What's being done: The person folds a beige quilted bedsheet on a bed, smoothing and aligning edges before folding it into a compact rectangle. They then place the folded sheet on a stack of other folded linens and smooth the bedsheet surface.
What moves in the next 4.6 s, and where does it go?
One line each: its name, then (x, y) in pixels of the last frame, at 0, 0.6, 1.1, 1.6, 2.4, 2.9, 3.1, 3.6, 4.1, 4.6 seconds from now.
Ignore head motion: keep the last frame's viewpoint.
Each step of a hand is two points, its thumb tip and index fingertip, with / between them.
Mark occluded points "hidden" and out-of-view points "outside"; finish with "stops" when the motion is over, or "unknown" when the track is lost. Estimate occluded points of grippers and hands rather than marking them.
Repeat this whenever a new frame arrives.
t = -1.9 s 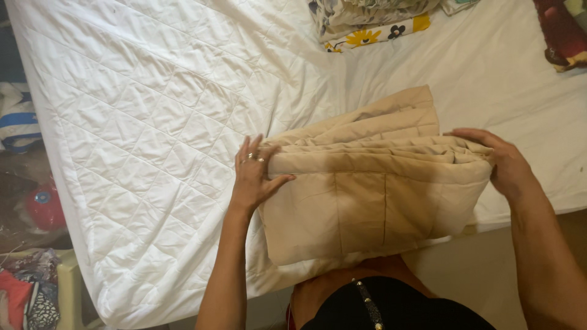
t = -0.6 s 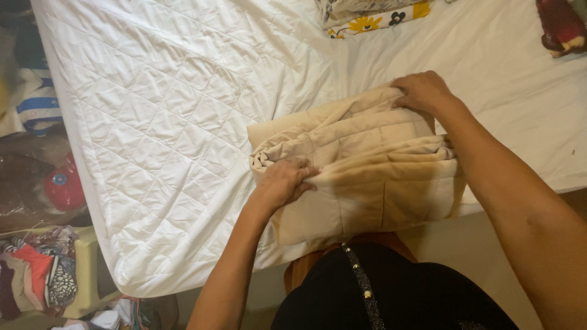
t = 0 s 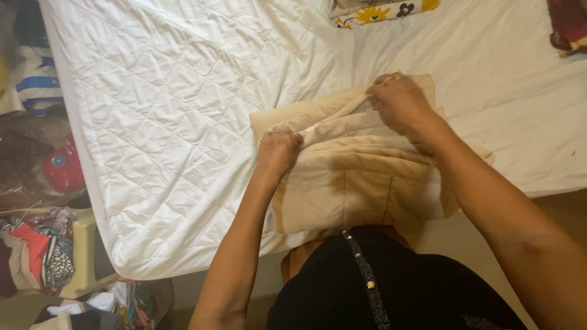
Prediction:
left hand: (300, 142)/(298, 144) (291, 184)/(299, 184) (275, 152)/(271, 145) (279, 148)/(275, 143) (272, 135)/(269, 130) (313, 131)/(315, 125) (297, 141)/(289, 130) (287, 121)/(288, 119) (272, 110)/(268, 106) (272, 165)/(273, 138)
right hand: (378, 105)/(373, 97) (322, 117)/(322, 112) (324, 124)/(320, 115) (334, 173)/(330, 173) (327, 110)/(330, 114) (313, 73)/(312, 72) (333, 87)/(333, 83) (353, 156)/(347, 153) (369, 99)/(374, 98) (429, 147)/(420, 129)

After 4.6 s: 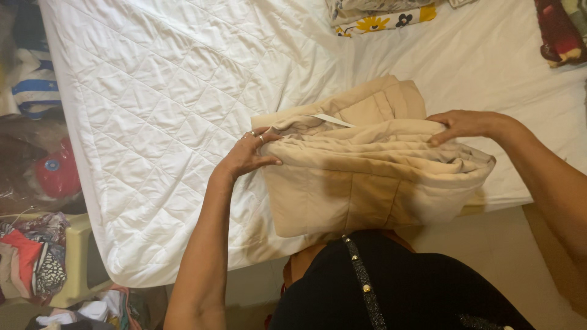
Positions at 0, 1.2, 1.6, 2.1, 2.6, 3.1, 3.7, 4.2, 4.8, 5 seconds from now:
beige quilted bedsheet: (367, 163) (353, 163) (364, 154) (355, 145) (358, 146) (357, 147) (355, 150) (353, 152) (348, 145) (341, 146)
left hand: (279, 164)/(280, 138) (365, 181)/(371, 149) (353, 163)/(367, 149) (354, 103)/(347, 97) (347, 89)/(347, 69) (271, 120)/(257, 108) (268, 117)/(261, 110) (346, 125)/(339, 103) (310, 116)/(299, 100) (306, 110)/(298, 94)
right hand: (429, 146)/(419, 131) (401, 119)/(398, 116) (452, 129)/(445, 125) (477, 94)/(481, 85) (366, 127)/(376, 92) (358, 117)/(356, 87) (352, 96)/(354, 75) (354, 103)/(357, 82) (389, 120)/(401, 88) (388, 102)/(405, 72)

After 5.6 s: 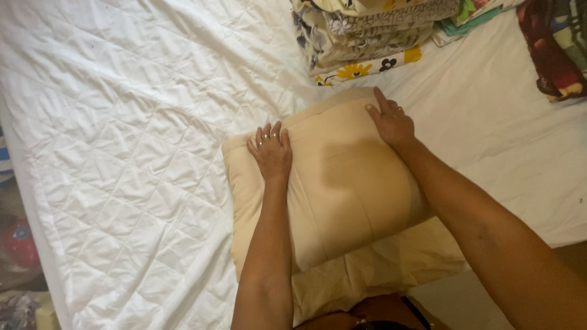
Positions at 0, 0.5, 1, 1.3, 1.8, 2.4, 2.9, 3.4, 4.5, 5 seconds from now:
beige quilted bedsheet: (326, 179) (326, 189) (327, 178) (327, 180) (329, 180) (335, 174) (316, 175) (321, 179) (330, 165) (334, 170)
left hand: (285, 132)/(278, 124) (298, 178)/(279, 159) (275, 154)/(259, 139) (270, 148)/(261, 138) (286, 193)/(259, 177) (263, 154)/(233, 147) (248, 173)/(221, 187) (234, 166)/(227, 183) (279, 146)/(263, 131) (261, 132)/(252, 122)
right hand: (368, 108)/(379, 88) (381, 122)/(390, 97) (320, 166)/(325, 135) (321, 145)/(327, 122) (325, 112)/(336, 93) (364, 148)/(389, 111) (366, 126)/(402, 108) (374, 110)/(390, 118) (332, 140)/(340, 112) (339, 97)/(354, 76)

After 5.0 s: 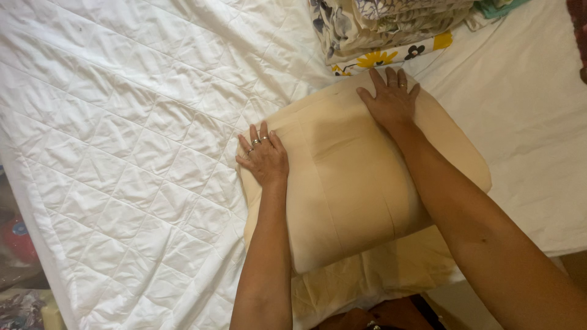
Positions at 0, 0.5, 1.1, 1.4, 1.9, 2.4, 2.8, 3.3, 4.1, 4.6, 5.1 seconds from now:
beige quilted bedsheet: (353, 172) (342, 169) (362, 196) (362, 186) (344, 183) (338, 181) (343, 180) (354, 199) (537, 176) (509, 176) (541, 154)
left hand: (272, 133)/(262, 122) (246, 122)/(243, 126) (395, 251)/(394, 224) (336, 221)/(330, 200) (253, 181)/(230, 184) (255, 173)/(240, 188) (254, 176)/(249, 186) (260, 195)/(261, 205) (433, 173)/(405, 187) (423, 159)/(393, 171) (453, 152)/(433, 167)
right hand: (359, 91)/(374, 67) (377, 70)/(394, 57) (408, 239)/(412, 213) (401, 201)/(410, 170) (406, 154)/(434, 123) (421, 141)/(441, 125) (436, 139)/(417, 146) (454, 146)/(424, 153) outside outside/(585, 135) outside

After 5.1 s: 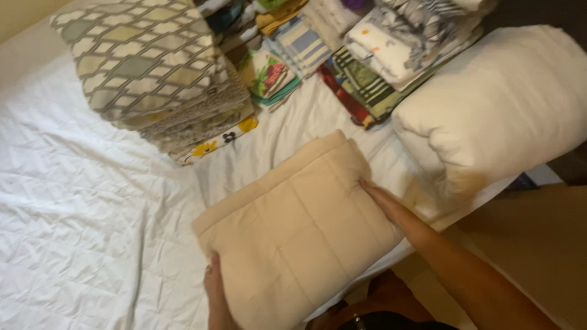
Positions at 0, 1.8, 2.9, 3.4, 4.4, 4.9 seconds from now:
beige quilted bedsheet: (295, 237) (518, 83) (537, 73) (529, 79) (526, 62) (524, 60)
left hand: (212, 255)/(225, 264) (421, 93)/(424, 111) (483, 75)/(477, 46) (467, 73)/(458, 54) (398, 113)/(412, 123) (377, 100)/(387, 109)
right hand: (361, 182)/(357, 189) outside (517, 44)/(535, 18) (555, 38)/(579, 11) (449, 145)/(465, 99) (443, 126)/(442, 87)

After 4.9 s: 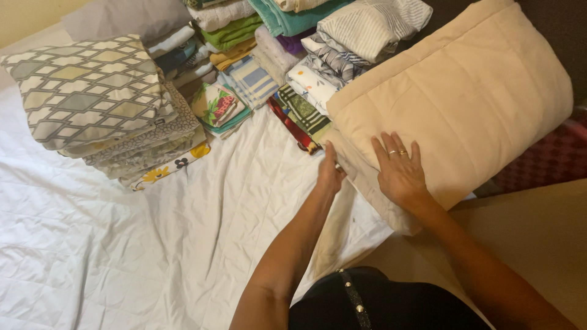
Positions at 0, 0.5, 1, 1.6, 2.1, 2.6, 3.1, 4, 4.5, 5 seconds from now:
beige quilted bedsheet: (451, 112) (448, 108) (441, 110) (448, 111) (455, 106) (464, 98) (461, 98) (453, 103) (438, 106) (451, 104)
left hand: (330, 142)/(342, 148) (331, 136)/(331, 136) (322, 126)/(323, 127) (337, 129)/(343, 138) (318, 108)/(336, 114) (409, 106)/(397, 74) (398, 117)/(382, 90) (407, 118)/(376, 92) (412, 111)/(385, 85) (407, 106)/(383, 83)
right hand: (383, 172)/(378, 137) (357, 158)/(358, 119) (376, 152)/(359, 127) (361, 154)/(358, 119) (369, 151)/(353, 133) (400, 108)/(407, 81) (435, 79)/(447, 54) (467, 79)/(496, 51) (457, 61)/(475, 40) (424, 112)/(432, 81)

